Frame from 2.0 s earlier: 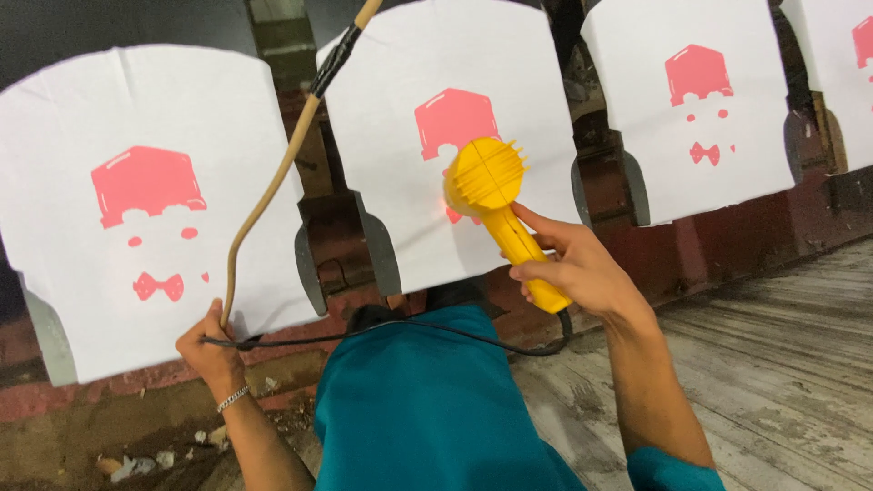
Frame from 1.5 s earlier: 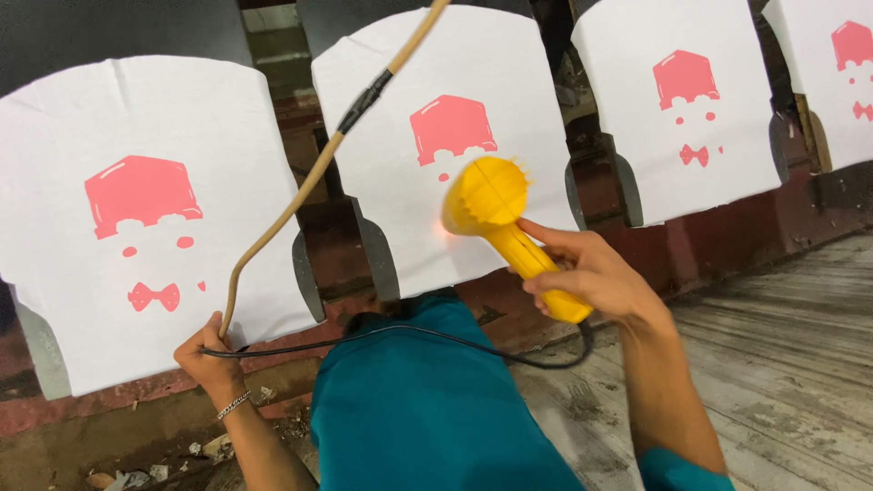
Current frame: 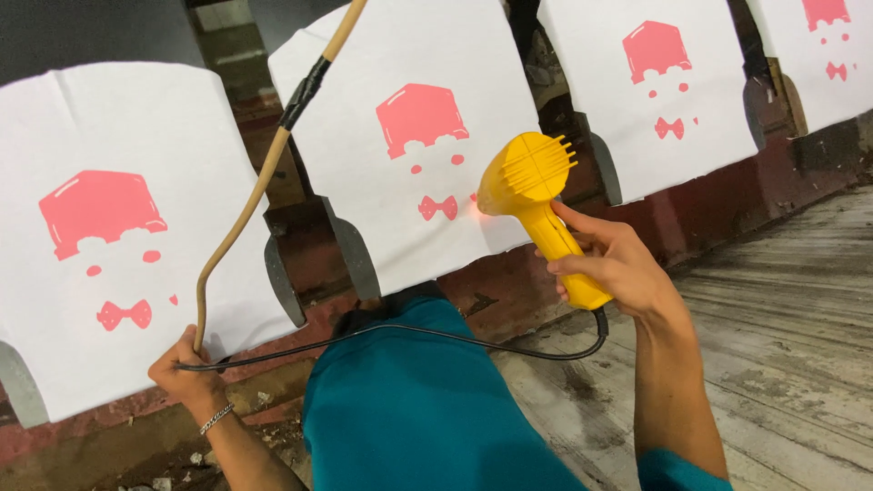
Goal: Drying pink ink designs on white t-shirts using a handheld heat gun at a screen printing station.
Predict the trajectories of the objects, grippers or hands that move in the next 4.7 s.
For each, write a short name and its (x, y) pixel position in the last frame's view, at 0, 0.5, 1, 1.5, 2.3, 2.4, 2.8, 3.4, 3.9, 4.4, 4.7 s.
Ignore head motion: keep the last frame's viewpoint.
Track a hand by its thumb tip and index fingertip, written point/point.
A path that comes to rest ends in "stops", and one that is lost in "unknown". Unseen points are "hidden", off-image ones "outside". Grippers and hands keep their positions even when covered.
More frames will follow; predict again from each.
yellow heat gun: (532, 202) (509, 139) (503, 149) (460, 151) (439, 145) (435, 120) (440, 124) (433, 100) (425, 95) (420, 53) (424, 54)
tan power cable with black tape: (269, 166) (276, 163) (285, 171) (295, 171) (316, 170) (319, 167) (328, 169) stops
left hand: (187, 335)/(204, 367) (194, 331)/(206, 365) (196, 333)/(214, 366) (203, 334)/(220, 366) (211, 333)/(224, 366) (210, 333)/(225, 365) stops
right hand: (545, 266)/(536, 198) (524, 205)/(521, 142) (521, 209)/(520, 146) (486, 219)/(481, 152) (466, 203)/(457, 138) (460, 189)/(453, 121) (468, 186)/(457, 121) (460, 164)/(451, 100) (456, 150)/(448, 93) (445, 118)/(443, 63) (445, 117)/(445, 64)

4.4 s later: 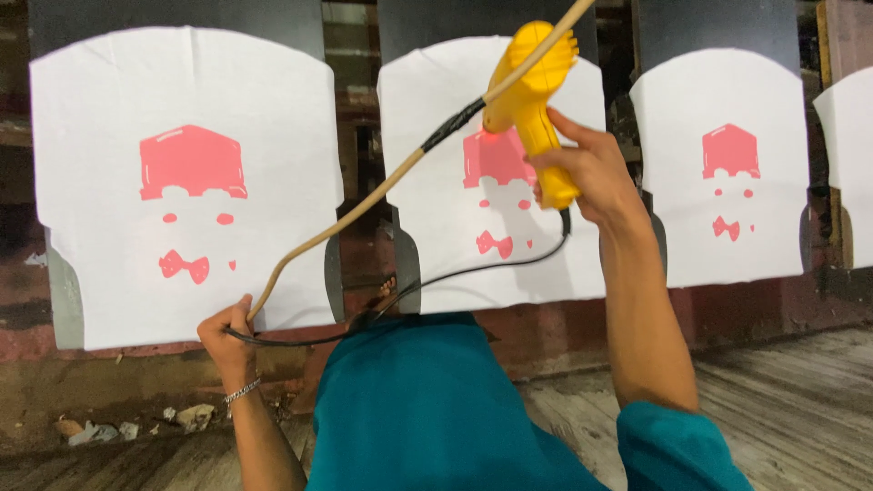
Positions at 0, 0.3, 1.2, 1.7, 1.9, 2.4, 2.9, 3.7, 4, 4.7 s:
yellow heat gun: (529, 104) (533, 105) (535, 164) (567, 167) (551, 180) (585, 169) (577, 176) (605, 174) (587, 145) (562, 113)
tan power cable with black tape: (393, 179) (396, 181) (387, 177) (379, 181) (378, 185) (368, 172) (358, 171) (318, 137) (354, 155) (381, 161)
left hand: (246, 304)/(251, 340) (246, 303)/(250, 340) (242, 302)/(245, 337) (240, 301)/(243, 338) (242, 302)/(244, 338) (239, 296)/(238, 334) (235, 302)/(246, 311) (193, 318)/(205, 321) (211, 334)/(226, 353) (238, 350)/(253, 356)
right hand: (536, 168)/(545, 117) (536, 167)/(546, 118) (550, 218)/(553, 164) (571, 229)/(578, 174) (563, 233)/(569, 179) (586, 231)/(591, 175) (585, 233)/(590, 179) (618, 231)/(611, 173) (606, 205)/(595, 151) (591, 170)/(573, 115)

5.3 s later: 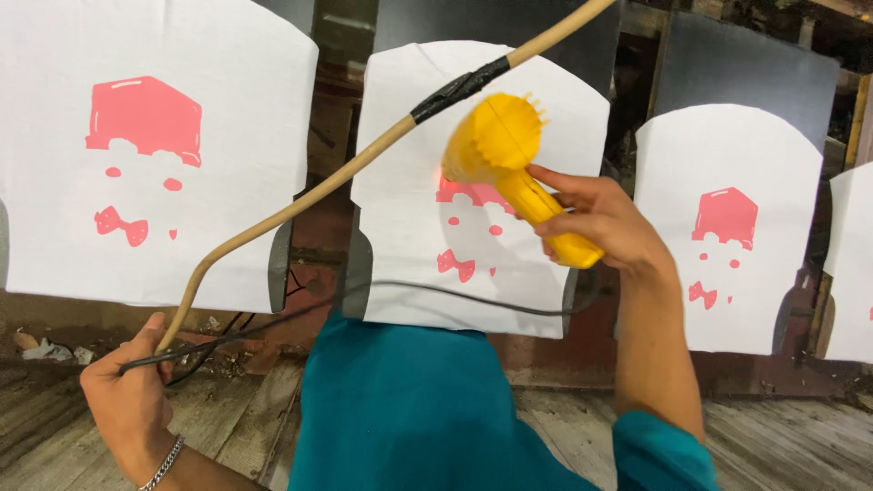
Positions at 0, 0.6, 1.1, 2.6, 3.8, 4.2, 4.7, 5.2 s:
yellow heat gun: (507, 172) (450, 188) (218, 225) (79, 264) (119, 288) (159, 266) (159, 293) (85, 189)
tan power cable with black tape: (355, 166) (345, 143) (153, 176) (34, 87) (13, 78) (5, 77) (12, 82) (29, 83)
left hand: (157, 326)/(169, 329) (79, 287)/(116, 323) outside outside outside outside outside outside
right hand: (537, 230)/(523, 167) (481, 272)/(472, 194) (212, 308)/(244, 223) (50, 347)/(118, 260) (84, 365)/(153, 281) (125, 347)/(188, 275) (124, 367)/(191, 287) (63, 280)/(128, 204)

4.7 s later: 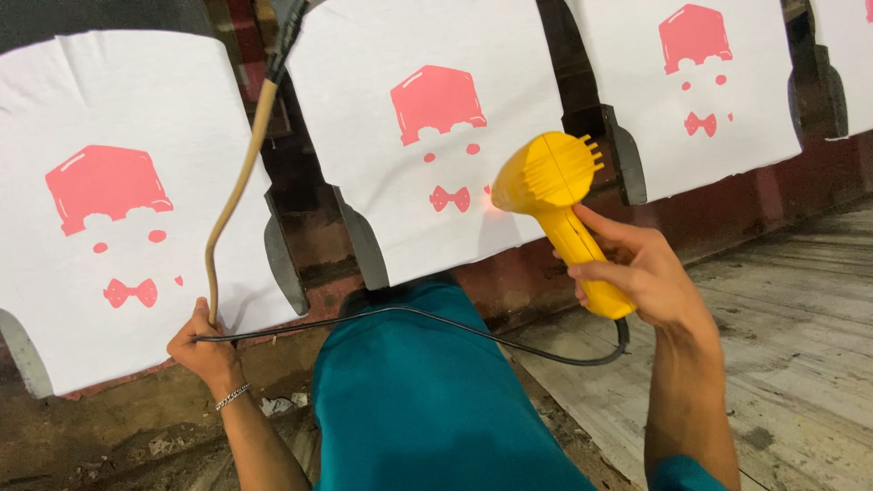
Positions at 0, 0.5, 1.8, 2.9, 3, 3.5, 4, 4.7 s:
yellow heat gun: (554, 210) (474, 152) (512, 141) (451, 102) (462, 102) (442, 119) (453, 100) (451, 74)
tan power cable with black tape: (251, 153) (257, 150) (272, 147) (286, 142) (286, 144) (309, 140) (308, 147) (288, 168)
left hand: (201, 301)/(223, 336) (202, 303)/(225, 338) (208, 302)/(228, 339) (208, 299)/(231, 336) (212, 298)/(233, 334) (221, 297)/(242, 334) (222, 300)/(241, 338) (214, 307)/(235, 340)
right hand: (567, 268)/(568, 198) (496, 223)/(497, 155) (523, 209)/(530, 143) (473, 172)/(474, 107) (483, 170)/(483, 107) (468, 173)/(463, 109) (477, 158)/(471, 96) (481, 124)/(470, 65)

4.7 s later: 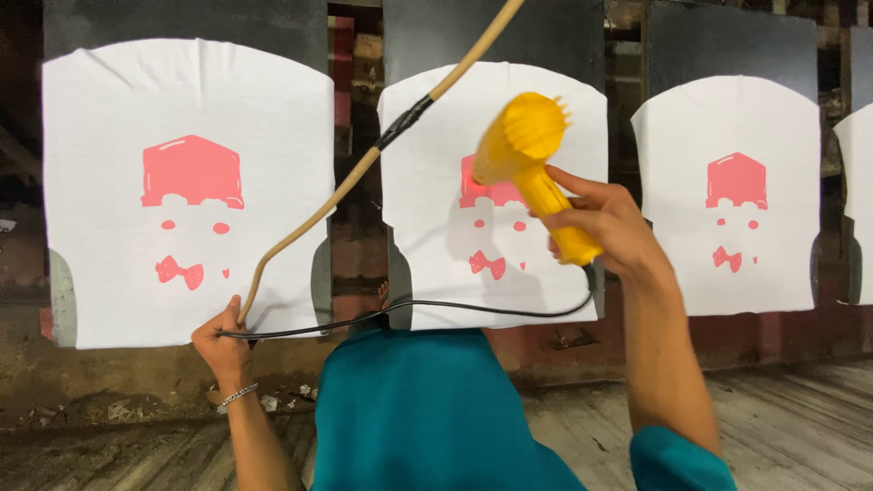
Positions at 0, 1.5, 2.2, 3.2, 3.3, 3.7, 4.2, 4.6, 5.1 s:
yellow heat gun: (527, 166) (554, 187) (574, 194) (589, 183) (601, 204) (557, 144) (559, 139) (583, 142) (527, 216)
tan power cable with black tape: (344, 191) (303, 184) (294, 181) (326, 181) (337, 189) (337, 181) (352, 186) (358, 185) (366, 179)
left hand: (237, 299)/(246, 337) (217, 302)/(234, 338) (211, 304)/(225, 339) (235, 312)/(244, 346) (235, 314)/(245, 347) (239, 309)/(253, 345) (246, 310)/(256, 347) (247, 307)/(259, 343) (251, 307)/(263, 343)
right hand: (542, 216)/(544, 162) (569, 247)/(569, 192) (584, 255)/(589, 199) (599, 247)/(602, 189) (609, 259)/(608, 199) (571, 203)/(574, 147) (571, 196)/(574, 145) (592, 195)/(596, 144) (563, 263)/(544, 208)

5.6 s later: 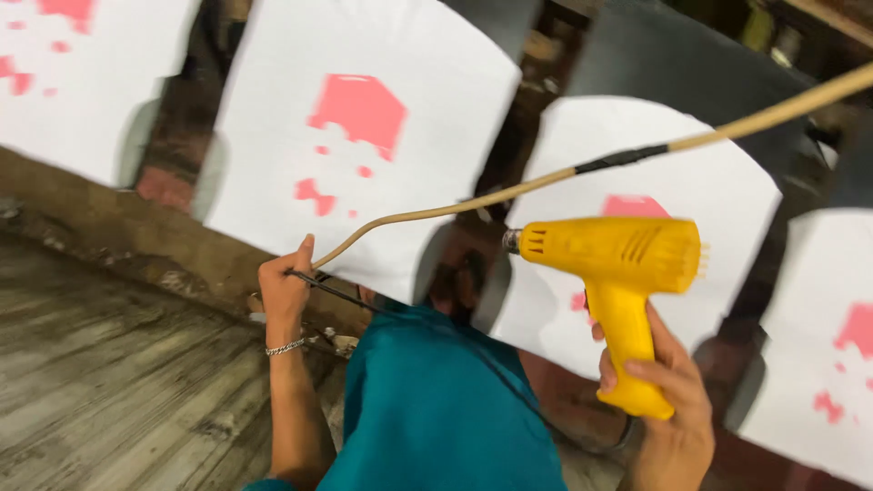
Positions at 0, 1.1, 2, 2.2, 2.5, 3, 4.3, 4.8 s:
yellow heat gun: (614, 281) (309, 209) (314, 228) (312, 232) (319, 232) (320, 225) (361, 239) (382, 203)
tan power cable with black tape: (505, 194) (273, 84) (293, 98) (287, 93) (286, 103) (272, 89) stops
left hand: (310, 240)/(302, 288) (105, 128)/(105, 170) (107, 131)/(97, 172) (107, 128)/(105, 173) (104, 129)/(103, 173) (97, 126)/(93, 171) (103, 126)/(100, 168) (104, 126)/(101, 168)
right hand: (627, 367)/(621, 294) (270, 285)/(332, 220) (281, 293)/(338, 233) (276, 299)/(332, 233) (277, 299)/(340, 236) (280, 299)/(342, 237) (326, 301)/(385, 247) (338, 263)/(400, 213)

